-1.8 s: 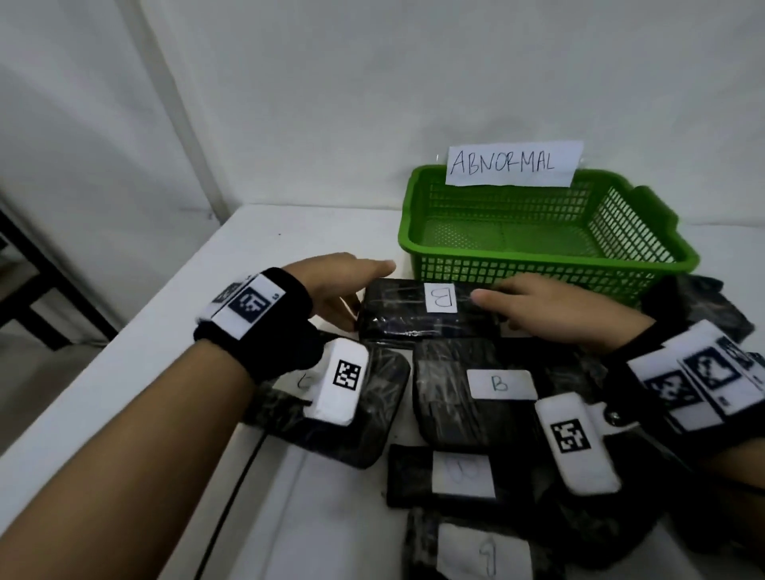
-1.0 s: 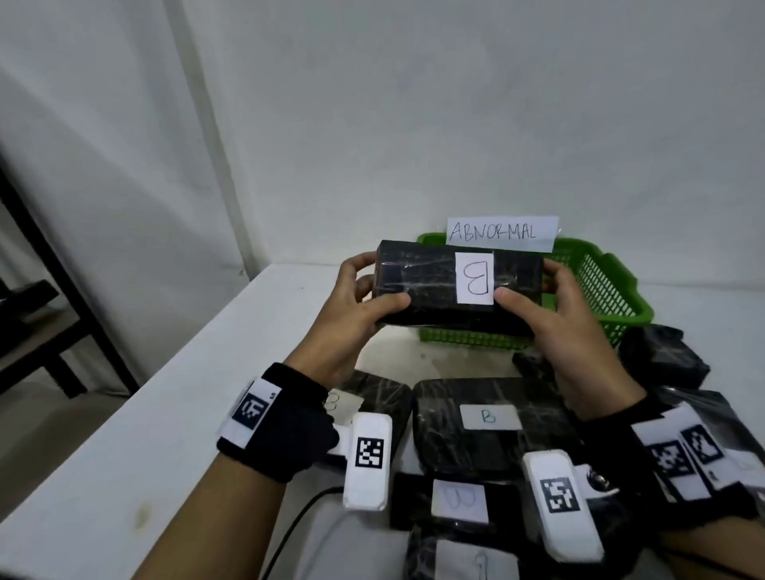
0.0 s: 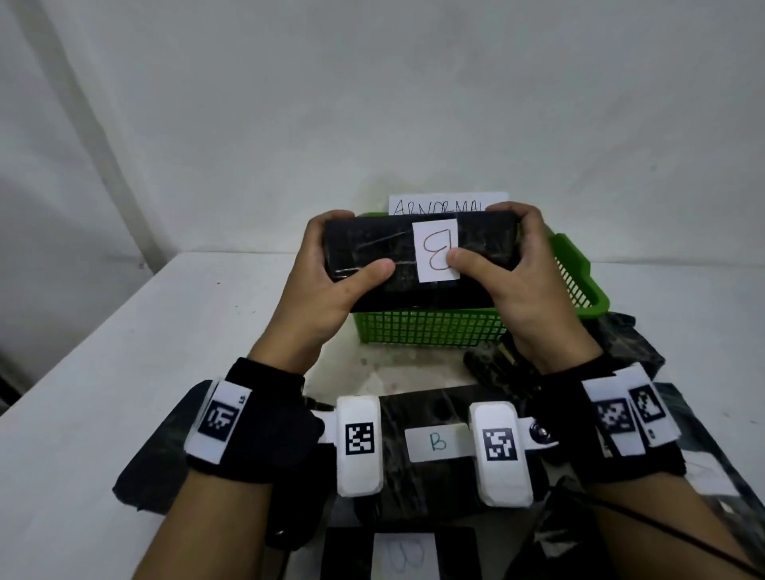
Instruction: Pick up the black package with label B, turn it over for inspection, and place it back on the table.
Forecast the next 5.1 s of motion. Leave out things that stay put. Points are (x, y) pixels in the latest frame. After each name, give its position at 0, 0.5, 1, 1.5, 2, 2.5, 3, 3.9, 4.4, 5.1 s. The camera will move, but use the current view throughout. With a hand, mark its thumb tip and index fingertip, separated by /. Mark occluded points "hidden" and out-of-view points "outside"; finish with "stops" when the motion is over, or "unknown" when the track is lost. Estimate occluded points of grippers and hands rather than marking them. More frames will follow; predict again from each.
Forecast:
black box package with label B: (421, 259) (435, 254) (433, 258) (428, 261) (425, 238) (417, 238) (419, 244) (414, 240) (425, 246) (419, 250)
left hand: (386, 264)/(356, 220) (401, 263)/(382, 237) (374, 228)/(384, 235) (390, 240)/(379, 236) (374, 214)/(354, 182) (377, 245)/(356, 200) (325, 181)/(354, 210) (363, 224)/(348, 198) (385, 238)/(359, 202) (347, 196)/(416, 211)
right hand: (445, 253)/(484, 212) (462, 255)/(503, 203) (472, 226)/(483, 216) (459, 243)/(484, 231) (480, 236)/(494, 191) (442, 243)/(466, 207) (448, 242)/(465, 190) (433, 250)/(470, 181) (452, 237)/(480, 191) (457, 241)/(468, 197)

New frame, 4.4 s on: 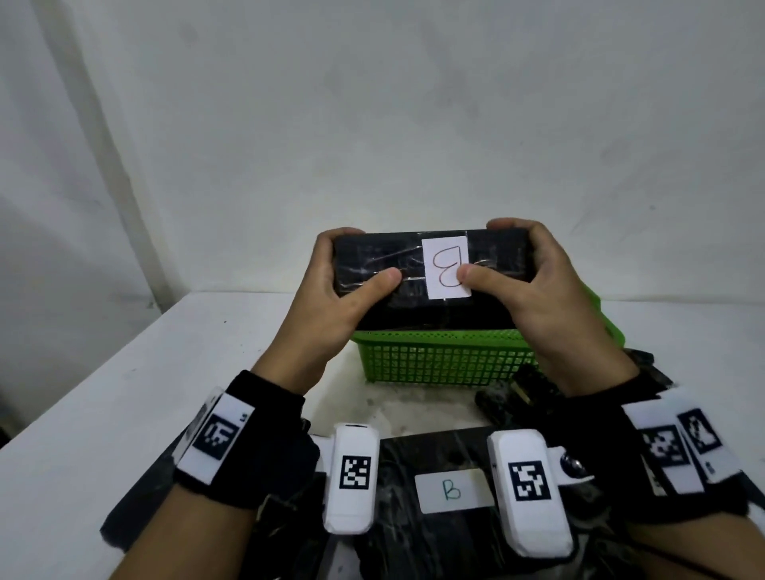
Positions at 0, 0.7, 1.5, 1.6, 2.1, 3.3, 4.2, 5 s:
black box package with label B: (433, 279) (426, 280) (416, 265) (414, 270) (393, 239) (443, 264) (435, 215) (479, 231)
left hand: (393, 270)/(367, 236) (356, 226)/(423, 241) (381, 244)/(398, 218) (398, 247)/(405, 242) (378, 277)/(386, 228) (439, 333)/(419, 212) (411, 304)/(398, 187) (410, 318)/(420, 221)
right hand: (459, 269)/(485, 225) (465, 273)/(474, 231) (412, 311)/(424, 198) (413, 311)/(415, 221) (411, 283)/(443, 190) (437, 266)/(426, 212) (503, 196)/(531, 149) (564, 173)/(549, 196)

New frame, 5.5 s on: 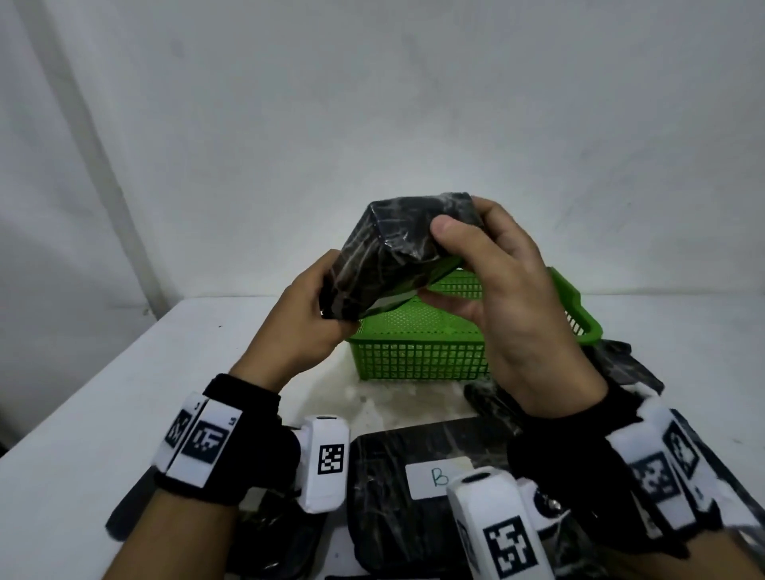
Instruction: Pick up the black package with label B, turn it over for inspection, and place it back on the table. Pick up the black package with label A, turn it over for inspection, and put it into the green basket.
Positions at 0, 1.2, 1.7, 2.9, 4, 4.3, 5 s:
black box package with label B: (397, 254) (205, 294) (206, 349) (211, 360) stops
slim black package with yellowish label A: (489, 402) hidden hidden (537, 434) (427, 268) (416, 275) (416, 274)
left hand: (354, 325)/(367, 279) (151, 299)/(146, 275) (161, 348)/(147, 337) (506, 413)/(496, 388) (396, 273)/(377, 253) (427, 295)/(405, 245) (390, 274)/(384, 266)
right hand: (434, 227)/(430, 213) (253, 266)/(285, 247) (229, 353)/(250, 335) (540, 421)/(566, 424) (490, 220)/(460, 251) (433, 277)/(420, 236) (446, 272)/(447, 252)

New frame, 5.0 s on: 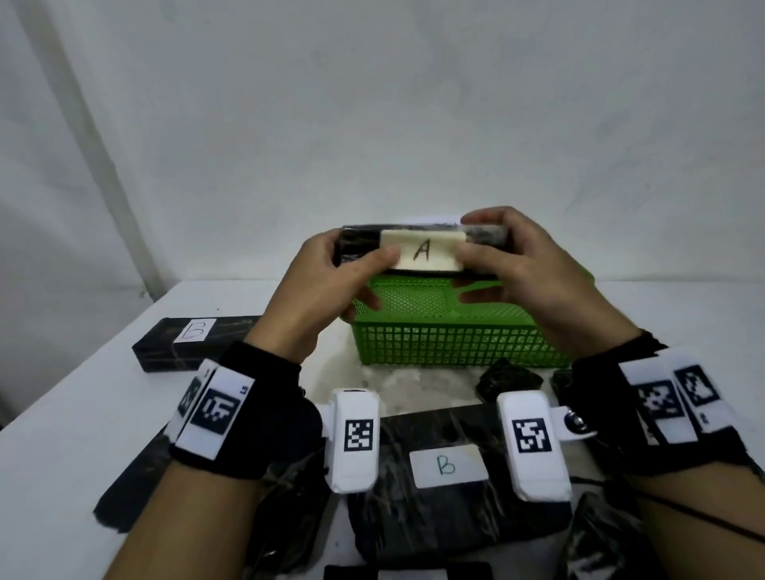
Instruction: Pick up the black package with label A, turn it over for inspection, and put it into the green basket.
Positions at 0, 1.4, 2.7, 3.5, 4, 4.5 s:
slim black package with yellowish label A: (423, 249) (420, 248) (423, 257) (433, 254) (435, 261) (438, 262)
left hand: (395, 249)/(389, 242) (387, 244)/(383, 239) (400, 254)/(380, 238) (400, 252)/(382, 251) (405, 267)/(393, 237) (375, 239)/(395, 240)
right hand: (455, 248)/(456, 228) (442, 227)/(451, 219) (435, 257)/(444, 237) (444, 243)/(452, 239) (449, 261)/(454, 222) (450, 261)/(464, 224)

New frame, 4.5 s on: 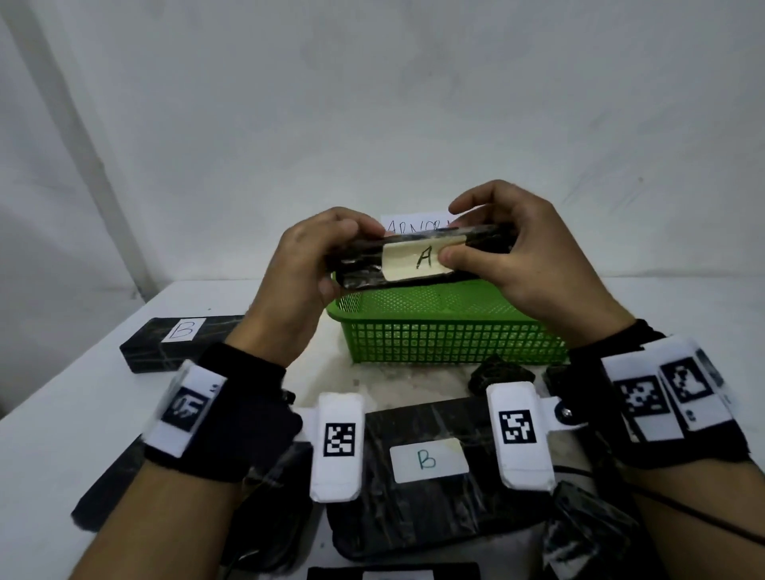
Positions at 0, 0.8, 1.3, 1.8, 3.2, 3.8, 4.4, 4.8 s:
slim black package with yellowish label A: (423, 256) (403, 253) (400, 273) (432, 259) (396, 244) (406, 237) (415, 234) (414, 213)
left hand: (358, 232)/(378, 233) (388, 241)/(408, 236) (389, 257)/(406, 246) (428, 316)/(427, 269) (390, 285)/(388, 245) (365, 276)/(392, 240) (348, 233)/(350, 228) (361, 191)/(365, 197)
right hand: (437, 255)/(450, 217) (390, 276)/(378, 233) (400, 280)/(382, 252) (431, 249)/(440, 194) (408, 227)/(420, 231) (441, 190)/(447, 164) (453, 221)/(466, 202) (438, 214)/(449, 208)

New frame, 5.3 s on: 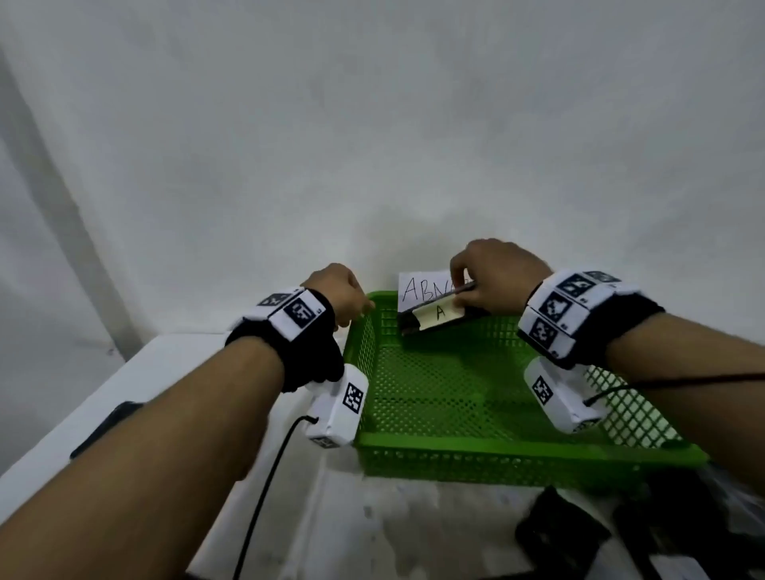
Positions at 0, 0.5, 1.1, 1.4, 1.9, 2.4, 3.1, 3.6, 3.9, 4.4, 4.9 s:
slim black package with yellowish label A: (440, 312) (422, 345) (422, 348) (422, 348) (422, 348) (422, 348) hidden hidden hidden hidden hidden
rounded black package with white label A: hidden hidden hidden hidden hidden hidden (559, 490) (447, 471) (446, 465) (449, 468) (482, 485)
left hand: (377, 303)/(367, 305) (397, 273)/(389, 281) (396, 268)/(390, 272) (413, 279)/(411, 286) outside outside (480, 433)/(462, 367) (441, 425)/(414, 362) (420, 408)/(410, 378) (430, 397)/(414, 382) (454, 431)/(430, 377)
right hand: (453, 299)/(457, 289) (439, 344)/(447, 335) (419, 313)/(432, 304) (443, 298)/(458, 293) outside outside (571, 364)/(534, 371) (455, 396)/(464, 354) (452, 400)/(464, 363) (453, 400)/(471, 360) (469, 400)/(479, 353)

